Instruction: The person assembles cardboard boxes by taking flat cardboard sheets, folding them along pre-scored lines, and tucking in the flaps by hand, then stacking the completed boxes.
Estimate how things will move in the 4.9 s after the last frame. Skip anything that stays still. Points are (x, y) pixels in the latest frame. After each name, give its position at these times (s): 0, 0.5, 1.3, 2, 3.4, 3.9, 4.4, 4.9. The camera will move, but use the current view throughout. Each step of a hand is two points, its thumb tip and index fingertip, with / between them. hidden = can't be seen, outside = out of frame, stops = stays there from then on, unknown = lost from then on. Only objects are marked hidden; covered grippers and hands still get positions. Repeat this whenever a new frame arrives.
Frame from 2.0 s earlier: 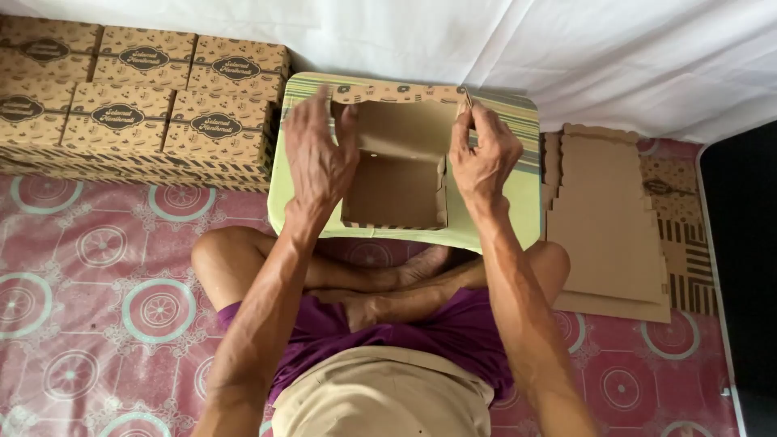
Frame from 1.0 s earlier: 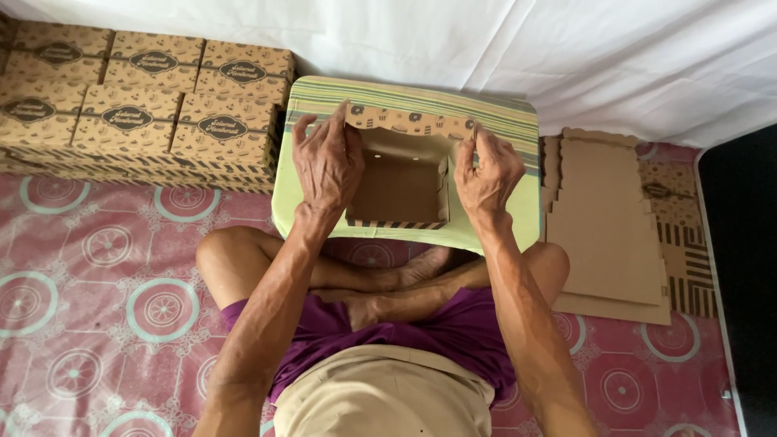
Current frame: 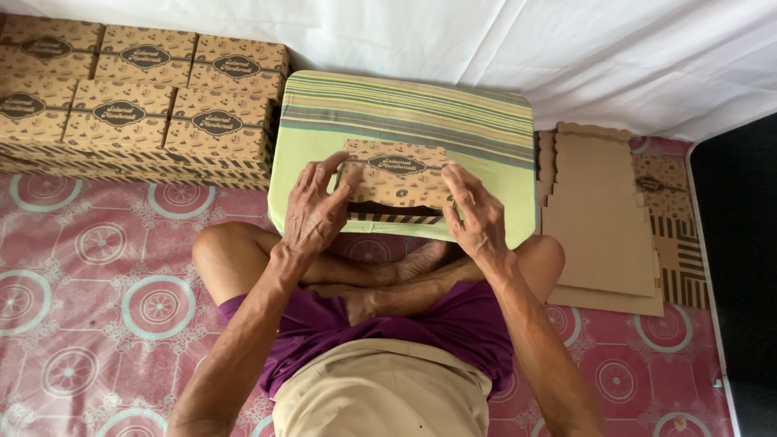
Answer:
left hand: (343, 182)/(362, 165) (341, 209)/(355, 183) (339, 218)/(347, 185) (378, 217)/(390, 197) (405, 219)/(418, 205) (343, 217)/(356, 201) (360, 150)/(353, 131) (383, 142)/(378, 147)
right hand: (453, 197)/(444, 173) (451, 215)/(439, 187) (441, 219)/(433, 192) (417, 220)/(407, 205) (415, 213)/(416, 209) (424, 214)/(417, 212) (421, 153)/(419, 142) (409, 147)/(400, 144)

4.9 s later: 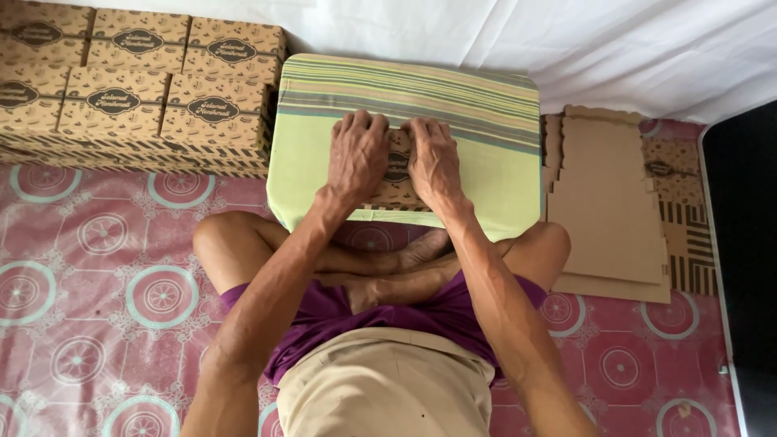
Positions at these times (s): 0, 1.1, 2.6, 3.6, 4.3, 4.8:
printed brown cardboard box: (396, 168) (394, 169) (397, 172) (397, 175) (352, 186) (306, 162)
left hand: (387, 130)/(382, 135) (358, 183)/(344, 146) (346, 212)/(353, 182) (353, 235)/(346, 208) (345, 223)/(337, 225) (296, 200)/(301, 202)
right hand: (414, 135)/(404, 131) (403, 171)/(423, 128) (444, 213)/(436, 188) (423, 217)/(430, 194) (396, 243)/(401, 216) (471, 188)/(475, 168)

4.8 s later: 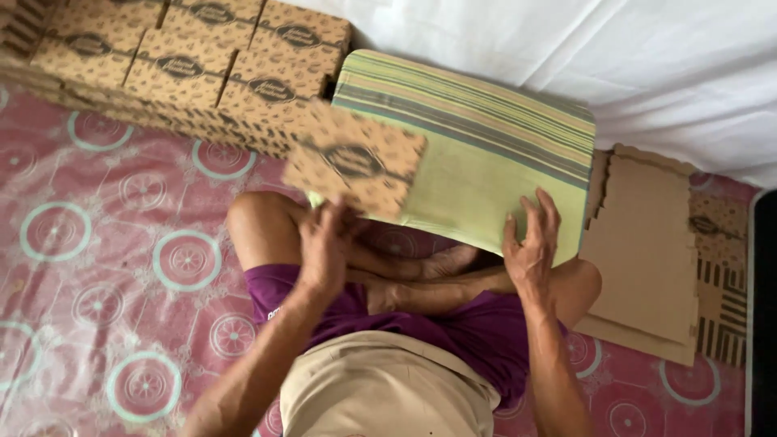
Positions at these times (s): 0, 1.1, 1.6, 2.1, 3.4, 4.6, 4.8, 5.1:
printed brown cardboard box: (353, 161) (140, 39) hidden hidden hidden hidden hidden hidden
left hand: (337, 197)/(340, 199) (97, 5)/(57, 18) unknown
right hand: (511, 217)/(519, 199) (513, 212)/(509, 193) (510, 215)/(506, 194) (509, 216)/(506, 197) (641, 235)/(647, 233) (581, 258)/(600, 257) (590, 260)/(601, 261) (618, 268)/(609, 269)

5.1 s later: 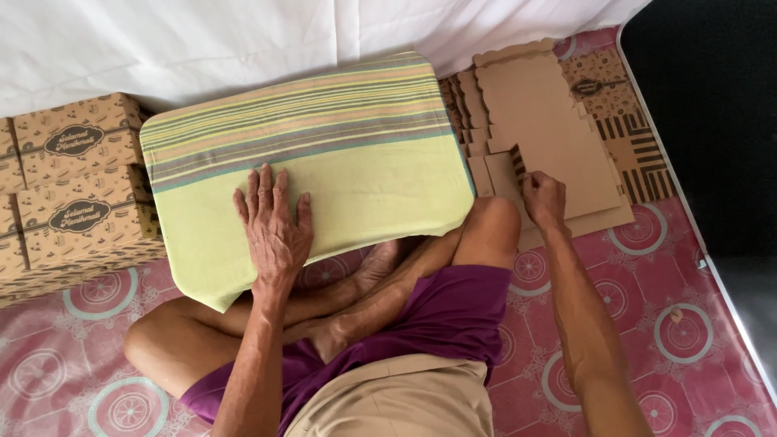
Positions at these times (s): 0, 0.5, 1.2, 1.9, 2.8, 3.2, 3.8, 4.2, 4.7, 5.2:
flat cardboard box blank with stripes: (548, 134) (548, 135) (590, 126) (581, 120) (367, 153) (306, 156) (282, 160) (279, 169) (292, 158) (289, 145)
left hand: (307, 197)/(285, 172) (306, 197)/(285, 172) (306, 194)/(286, 172) (307, 195)/(286, 173) (323, 243)/(316, 197) (201, 197)/(213, 178) (157, 236)/(157, 183) (68, 211)/(164, 199) (205, 179)/(208, 189) (189, 141)/(177, 144)
right hand: (529, 177)/(524, 180) (545, 176)/(542, 178) (628, 140)/(626, 145) (635, 126)/(638, 119) (371, 177)/(381, 171) (396, 124)/(402, 104) (383, 104)/(355, 68) (370, 100)/(359, 80) (380, 78)/(367, 60) (384, 99)/(379, 97)

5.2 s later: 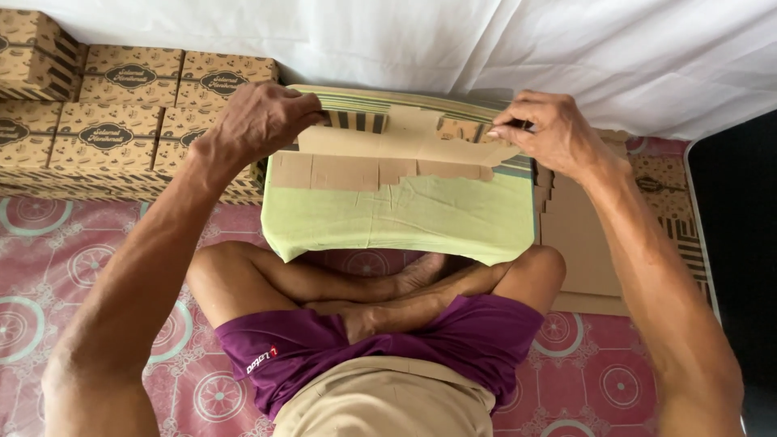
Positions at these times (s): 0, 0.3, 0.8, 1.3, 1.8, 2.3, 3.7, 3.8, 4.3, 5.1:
flat cardboard box blank with stripes: (391, 146) (396, 144) (395, 145) (391, 150) (388, 161) (386, 187) (392, 179) stops
left hand: (323, 115)/(311, 115) (327, 116)/(313, 113) (352, 112)/(333, 123) (401, 112)/(375, 120) (383, 146)/(365, 147) (384, 201)/(382, 188) (319, 213)/(333, 183) (316, 202)/(324, 176) (345, 216)/(354, 194) (383, 213)/(415, 192)
right hand: (497, 130)/(494, 128) (541, 104)/(521, 117) (511, 125)/(507, 117) (511, 130)/(509, 117) (503, 170)/(494, 151) (491, 213)/(477, 198) (486, 226)/(465, 214) (487, 224)/(465, 215) (486, 227)/(464, 216) (479, 231)/(460, 218)

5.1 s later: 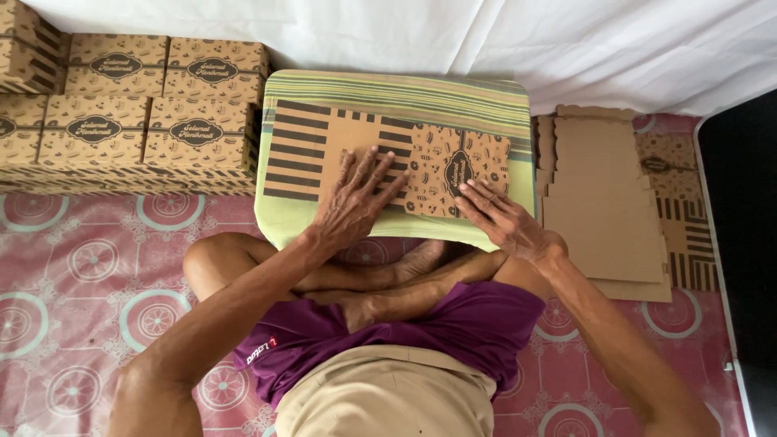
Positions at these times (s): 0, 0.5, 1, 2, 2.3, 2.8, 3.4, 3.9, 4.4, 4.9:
left hand: (377, 196)/(408, 174) (386, 104)/(362, 103) (450, 124)/(432, 135) (360, 87)/(341, 88) (355, 85)/(321, 107) (351, 96)/(324, 121) (393, 112)/(381, 116) (404, 112)/(385, 121) (394, 120)/(383, 120) (393, 118)/(382, 119)
right hand: (474, 211)/(454, 199) (479, 210)/(457, 199) (471, 214)/(451, 202) (464, 226)/(457, 201) (464, 222)/(457, 199) (467, 219)/(461, 195) (439, 136)/(449, 110) (440, 120)/(455, 135) (448, 126)/(457, 127) (466, 122)/(479, 129)

